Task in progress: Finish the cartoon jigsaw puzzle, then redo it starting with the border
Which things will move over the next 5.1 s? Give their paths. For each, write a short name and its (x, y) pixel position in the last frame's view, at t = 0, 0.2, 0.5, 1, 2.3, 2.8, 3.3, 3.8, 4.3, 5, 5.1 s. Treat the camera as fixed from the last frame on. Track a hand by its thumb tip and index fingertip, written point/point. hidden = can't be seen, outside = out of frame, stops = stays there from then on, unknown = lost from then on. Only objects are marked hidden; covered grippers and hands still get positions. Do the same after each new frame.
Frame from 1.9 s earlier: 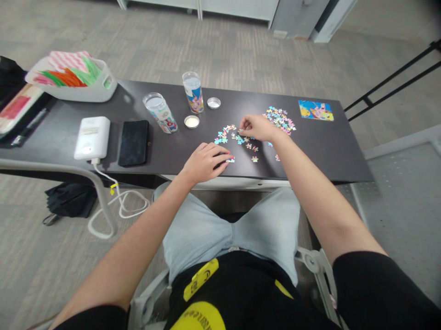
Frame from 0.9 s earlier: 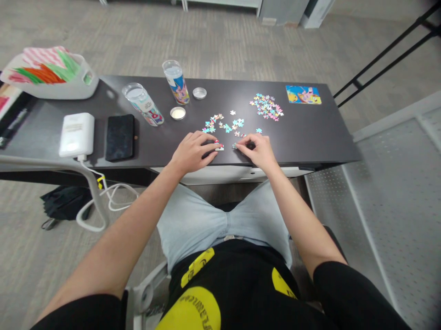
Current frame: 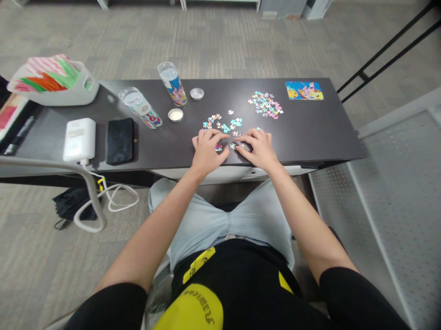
light blue and white edge puzzle piece: (233, 146) (232, 145) (224, 147) stops
brown and teal edge puzzle piece: hidden hidden hidden hidden hidden hidden hidden (219, 126) (228, 140) (228, 148) (228, 148)
left hand: (224, 146)/(226, 141) (209, 142)/(212, 137) (214, 148)/(213, 138) (214, 149)/(212, 137) (203, 129)/(201, 124) (218, 129)/(218, 126) (217, 129)/(216, 127) (216, 129)/(217, 125) (226, 138)/(224, 136) (226, 145)/(226, 147) (226, 145)/(226, 147)
right hand: (237, 146)/(233, 142) (233, 147)/(231, 144) (227, 148)/(226, 146) (225, 150)/(223, 148) (267, 138)/(271, 132) stops

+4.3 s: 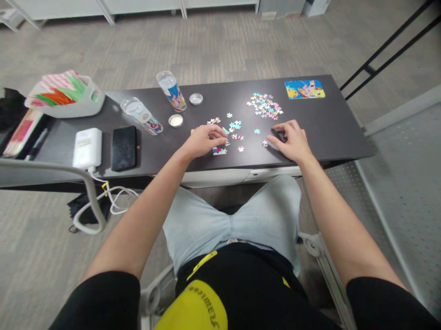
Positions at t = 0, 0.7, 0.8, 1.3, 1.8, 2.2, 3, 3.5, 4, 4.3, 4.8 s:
left hand: (226, 142)/(224, 140) (227, 148)/(227, 150) (226, 148)/(227, 150) (226, 149)/(226, 148) (227, 149)/(226, 147) (216, 142)/(215, 139) (216, 154)/(212, 149) (217, 153)/(215, 144) stops
right hand: (267, 138)/(271, 131) (267, 138)/(272, 131) (267, 138)/(272, 131) (268, 139)/(272, 131) (268, 139)/(272, 131) (268, 140)/(271, 132) (266, 143)/(268, 137) (263, 145)/(263, 143) (240, 126)/(237, 126) (219, 122)/(214, 118) (220, 123)/(219, 121)

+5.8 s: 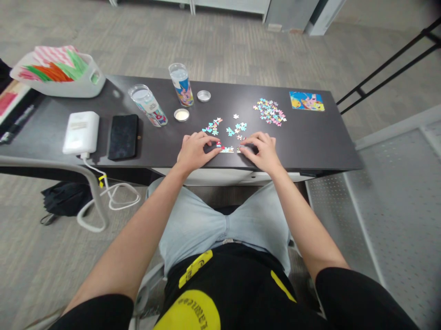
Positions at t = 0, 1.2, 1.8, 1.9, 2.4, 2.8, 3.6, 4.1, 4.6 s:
right hand: (241, 148)/(239, 147) (243, 150)/(243, 143) (244, 135)/(245, 137) (239, 132)/(242, 134) (237, 133)/(237, 133) (236, 135)/(235, 134) (239, 131)/(242, 133) stops

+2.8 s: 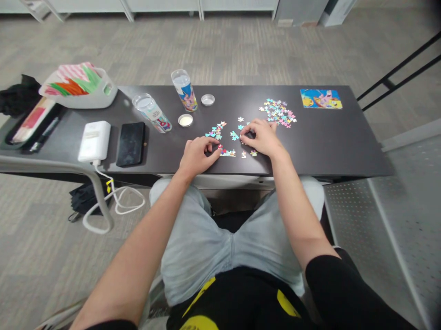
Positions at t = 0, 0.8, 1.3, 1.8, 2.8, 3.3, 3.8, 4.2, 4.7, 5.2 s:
yellowish multicolored edge puzzle piece: (243, 142) (243, 142) (243, 142) (243, 142) (239, 152) stops
left hand: (217, 151)/(218, 146) (216, 150)/(218, 147) (218, 149)/(218, 149) (218, 148)/(218, 148) (218, 153)/(218, 147) (219, 153)/(219, 147) (218, 151)/(219, 146) (231, 158)/(234, 152) (234, 161)/(241, 154) (234, 161)/(238, 151)
right hand: (241, 138)/(240, 137) (245, 134)/(248, 136) (243, 133)/(246, 132) (244, 134)/(246, 134) (240, 150)/(238, 151) (240, 152)/(239, 153) (243, 148)/(242, 148) (244, 157)/(244, 152) (243, 155)/(244, 152) (249, 152)/(247, 148)

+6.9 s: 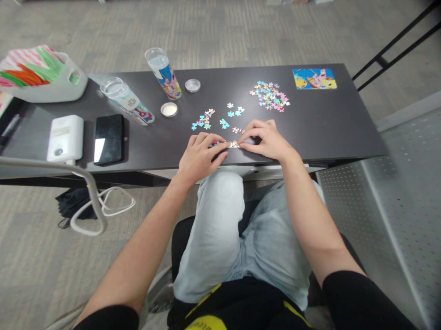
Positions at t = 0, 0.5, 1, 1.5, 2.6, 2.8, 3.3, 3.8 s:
white patterned edge puzzle piece: hidden hidden hidden hidden (205, 119) (208, 120) (248, 134) (244, 144)
left hand: (225, 153)/(230, 145) (224, 153)/(231, 146) (223, 152)/(229, 146) (213, 139)/(215, 127) (207, 127)/(205, 122) (208, 123)/(205, 119) (246, 132)/(246, 131) (247, 143)/(246, 143)
right hand: (240, 146)/(238, 145) (241, 144)/(238, 144) (268, 123)/(266, 121) (254, 132)/(251, 130) (253, 124)/(253, 121) (253, 123)/(253, 121) (256, 118)/(257, 117) (251, 116)/(254, 118)

